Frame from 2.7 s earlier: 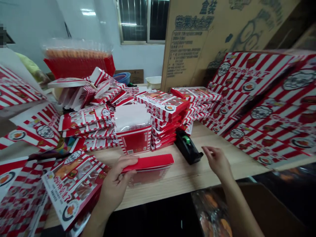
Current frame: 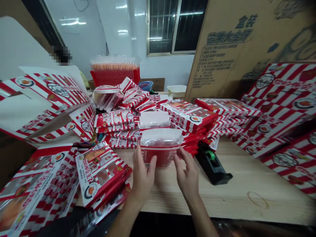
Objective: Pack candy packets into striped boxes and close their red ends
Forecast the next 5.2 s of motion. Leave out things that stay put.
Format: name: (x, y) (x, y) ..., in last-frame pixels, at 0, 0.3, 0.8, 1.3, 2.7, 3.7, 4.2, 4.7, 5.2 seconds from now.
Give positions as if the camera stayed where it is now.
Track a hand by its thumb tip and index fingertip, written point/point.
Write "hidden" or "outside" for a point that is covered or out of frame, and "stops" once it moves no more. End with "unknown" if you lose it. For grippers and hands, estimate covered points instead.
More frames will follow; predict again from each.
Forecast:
red and white striped candy box: (160, 150) (177, 173) (175, 173) (178, 175) (174, 178) (182, 181) (187, 178) (140, 172) (99, 168)
red and white striped candy box: (155, 122) (155, 122) (155, 122) (155, 122) (155, 122) (155, 122) (155, 122) (155, 122) (157, 142)
left hand: (154, 156)/(141, 143) (154, 164)/(149, 160) (152, 163)/(151, 147) (158, 172)/(165, 180) (159, 176)/(159, 170) (170, 184)/(169, 180) (180, 186)/(189, 171) unknown
right hand: (176, 156)/(178, 146) (197, 173)/(203, 167) (197, 173)/(201, 156) (187, 179)/(193, 176) (227, 168)/(226, 173) (228, 199)/(231, 182) (190, 180)/(199, 169) (169, 145)/(174, 134) (169, 147)/(174, 136)

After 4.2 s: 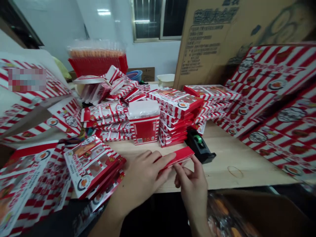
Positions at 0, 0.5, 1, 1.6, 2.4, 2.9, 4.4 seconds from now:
red and white striped candy box: (175, 160) (132, 161) (89, 161) stops
red and white striped candy box: (145, 125) (145, 125) (148, 131) (164, 160) (163, 161) (163, 162) (172, 163)
right hand: (177, 162)/(186, 152) (158, 133)/(164, 122) (160, 135)/(164, 124) (182, 160)/(179, 160) (174, 158)/(177, 154) (179, 167)/(178, 164) (211, 160)/(213, 166)

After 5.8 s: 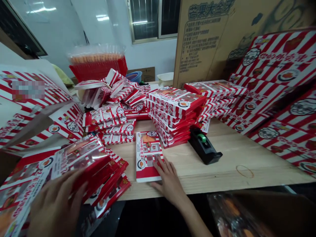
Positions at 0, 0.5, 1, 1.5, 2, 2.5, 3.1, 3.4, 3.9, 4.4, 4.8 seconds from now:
red and white striped candy box: (149, 155) (171, 190) (167, 158) (164, 162) (164, 158) (163, 157) (164, 157) (168, 161) (170, 161) (175, 163) (180, 160)
right hand: (154, 182)/(152, 162) (187, 177)/(179, 173) (186, 157)/(181, 153) (183, 149)/(177, 150) (175, 148)/(173, 143) (177, 157)/(176, 155) (178, 167)/(169, 161) (211, 144)/(202, 141) (222, 156)/(216, 158) (222, 169)/(218, 169) (185, 158)/(201, 144)

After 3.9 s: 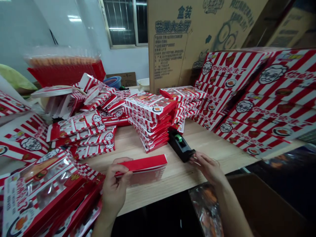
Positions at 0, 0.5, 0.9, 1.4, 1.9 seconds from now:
red and white striped candy box: (143, 169) (147, 170) (153, 166) (160, 166) (32, 176)
left hand: (128, 168)/(126, 171) (135, 175)/(137, 172) (140, 179)/(146, 175) (148, 184)/(153, 162) (32, 236)/(52, 200)
right hand: (194, 153)/(191, 155) (195, 166)/(192, 166) (159, 163)/(175, 146) (156, 171)/(158, 174) (67, 154)/(64, 146)

